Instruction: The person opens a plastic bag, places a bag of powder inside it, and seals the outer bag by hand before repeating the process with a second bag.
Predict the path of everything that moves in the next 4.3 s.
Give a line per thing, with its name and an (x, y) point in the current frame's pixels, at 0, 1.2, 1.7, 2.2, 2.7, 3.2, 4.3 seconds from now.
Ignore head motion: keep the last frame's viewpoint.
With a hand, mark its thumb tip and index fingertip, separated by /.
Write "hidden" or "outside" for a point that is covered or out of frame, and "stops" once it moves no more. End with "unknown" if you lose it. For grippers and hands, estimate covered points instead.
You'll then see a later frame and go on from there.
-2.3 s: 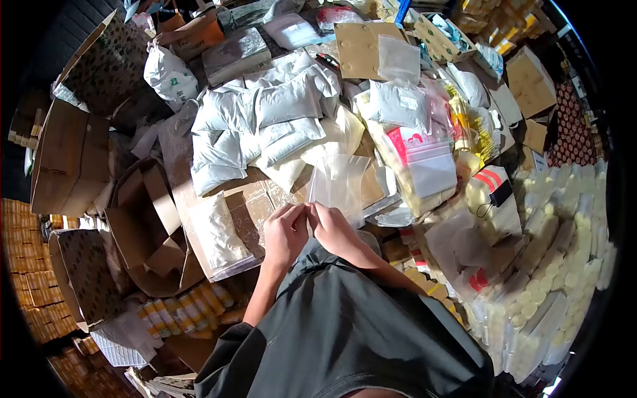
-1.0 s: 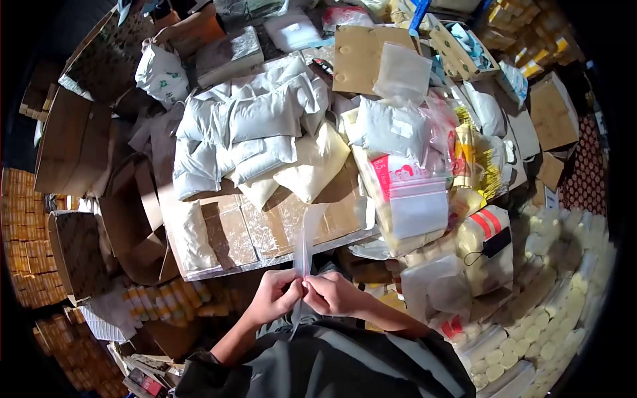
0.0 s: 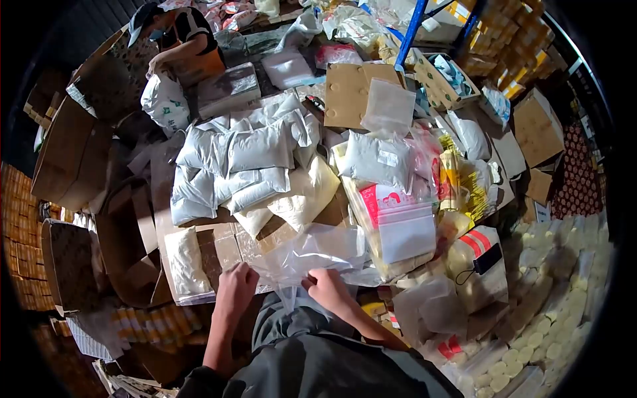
clear plastic zip bag: (307, 255) (282, 267) (289, 271) (307, 274) (323, 288) (336, 272) (302, 277)
left hand: (253, 272)/(248, 275) (236, 271)/(242, 281) (272, 290)/(267, 287) (298, 307)/(295, 308) (329, 328)/(332, 322) (323, 330)/(322, 324) (325, 290)/(331, 280)
right hand: (304, 280)/(312, 281) (302, 301)/(296, 293) (296, 287)/(291, 284) (341, 264)/(333, 252) (335, 277)/(339, 273) (371, 247)/(375, 248) (319, 274)/(316, 270)

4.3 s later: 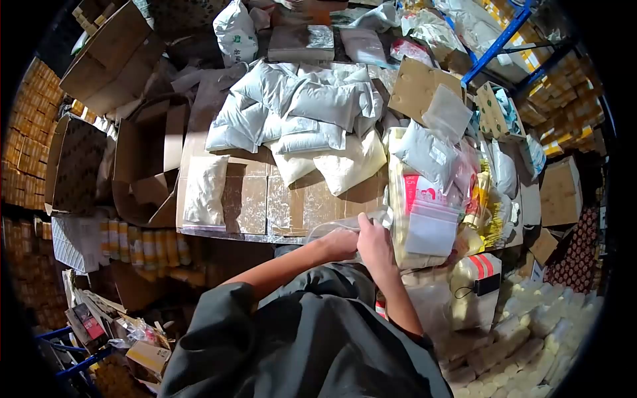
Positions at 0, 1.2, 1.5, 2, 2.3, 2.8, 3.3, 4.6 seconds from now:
clear plastic zip bag: (343, 229) (338, 236) (326, 237) (381, 213) (374, 219) (347, 190) (330, 215) (362, 309)
left hand: (358, 251)/(365, 243) (329, 257)/(332, 251) (323, 259)/(324, 247) (341, 233)/(348, 213) (372, 199)/(372, 186) (334, 168)/(337, 164) (310, 183)/(314, 181) (369, 140)/(367, 138)
right hand: (367, 228)/(365, 224) (349, 244)/(346, 238) (328, 255)/(327, 253) (358, 226)/(360, 213) (380, 235)/(378, 225) (347, 259)/(349, 248) (339, 266)/(338, 257) (339, 356)/(334, 359)

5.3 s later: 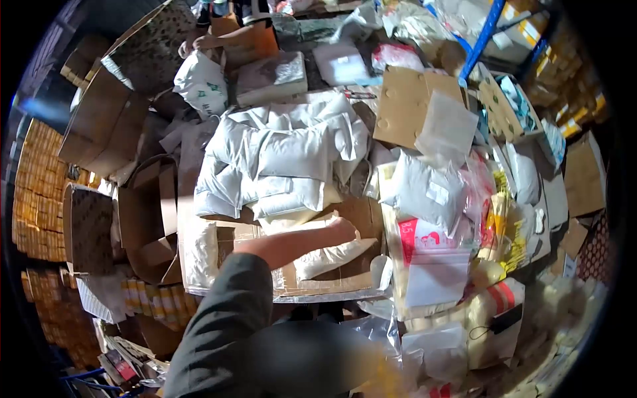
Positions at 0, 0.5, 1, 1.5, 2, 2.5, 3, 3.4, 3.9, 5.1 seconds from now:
clear plastic zip bag: (376, 343) (368, 353) (369, 352) (366, 347) (369, 344) (361, 343) (357, 381) (324, 354) (258, 369) (331, 329)
bag of cream-colored powder: (333, 254) (317, 241) (325, 242) (316, 241) (315, 265) (311, 247) (305, 271) (312, 273) stops
left hand: (340, 239)/(340, 238) (362, 232)/(360, 230) (362, 233)/(357, 229) (366, 234)/(367, 233) (326, 271)/(333, 266) (277, 243)/(277, 254) (303, 306)/(300, 312) (303, 324)/(305, 317) (260, 359)/(273, 357) (310, 326)/(309, 326)
right hand: (366, 376)/(366, 378) (383, 363)/(384, 365) (385, 353)/(386, 355) (382, 356)/(383, 359) (376, 361)/(376, 363) (362, 389)/(360, 391) outside (324, 390)/(325, 388) (282, 390)/(274, 385) (352, 304)/(351, 305)

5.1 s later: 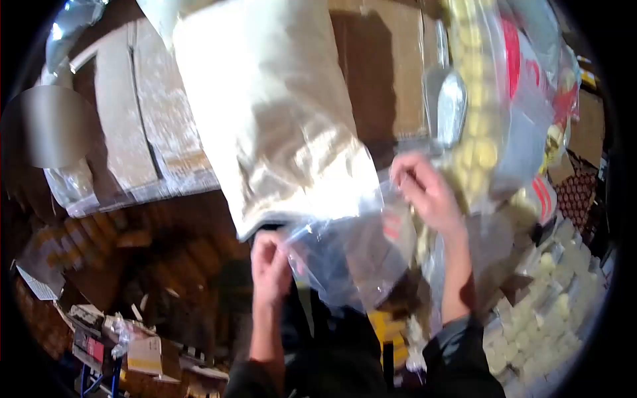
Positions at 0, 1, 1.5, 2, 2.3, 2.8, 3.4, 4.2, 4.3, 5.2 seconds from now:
clear plastic zip bag: (346, 254) (288, 257) (282, 250) (259, 240) (296, 261) (274, 286) (295, 283) (285, 292) (272, 321) (269, 234)
bag of cream-colored powder: (279, 114) (279, 114) (279, 114) (279, 114) (279, 114) (264, 106) (251, 139) (255, 156) (251, 186) (244, 103)
left hand: (283, 246)/(282, 246) (228, 205)/(231, 205) (223, 208)/(220, 208) (199, 170)/(204, 171) (213, 178)/(216, 179) (209, 180)/(225, 188) (198, 209)/(215, 230) (208, 229)/(205, 237) (194, 248)/(195, 245) (181, 123)/(187, 139)
right hand: (398, 180)/(397, 183) (356, 161)/(347, 143) (342, 188)/(343, 183) (326, 184)/(346, 182) (349, 147)/(360, 150) (308, 187)/(307, 167) (317, 200)/(331, 204) (313, 205)/(297, 191) (315, 219)/(285, 198) (317, 77)/(328, 77)

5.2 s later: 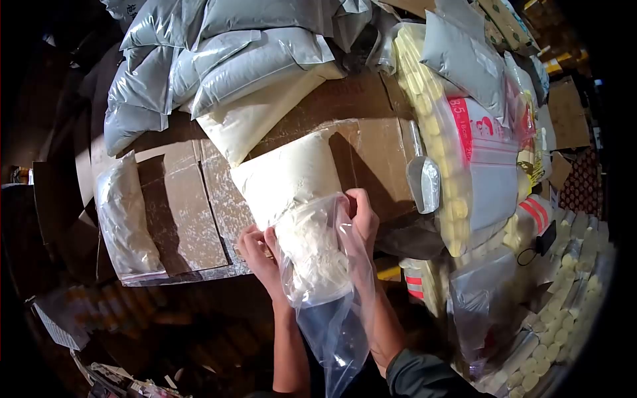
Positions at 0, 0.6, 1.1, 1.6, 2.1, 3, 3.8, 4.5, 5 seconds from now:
clear plastic zip bag: (326, 289) (328, 300) (312, 319) (310, 298) (318, 290) outside (199, 284) (200, 276) (228, 255)
bag of cream-colored powder: (299, 214) (301, 218) (299, 257) (304, 255) (312, 267) outside (193, 258) (197, 256) (228, 243)
left hand: (266, 228)/(268, 237) (274, 244)/(279, 256) (286, 294)/(283, 293) (273, 282)/(283, 282) (282, 266)/(288, 255) outside (146, 278)/(141, 258) (137, 297)/(124, 288) (163, 254)/(166, 242)
right hand: (342, 198)/(348, 195) (348, 226)/(337, 225) (344, 289)/(328, 271) (345, 271)/(335, 268) (329, 266)/(325, 250) outside/(423, 382) (277, 236)/(271, 212) (321, 243)/(328, 224) (315, 255)/(309, 233)

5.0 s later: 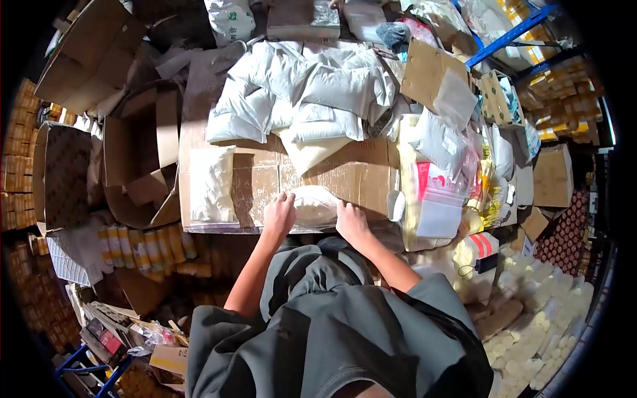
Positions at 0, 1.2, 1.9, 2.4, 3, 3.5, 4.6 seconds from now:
left hand: (289, 204)/(291, 200) (279, 205)/(273, 208) (275, 207)/(273, 204) (277, 213)/(272, 216) stops
right hand: (342, 215)/(342, 208) (347, 202)/(344, 203) stops

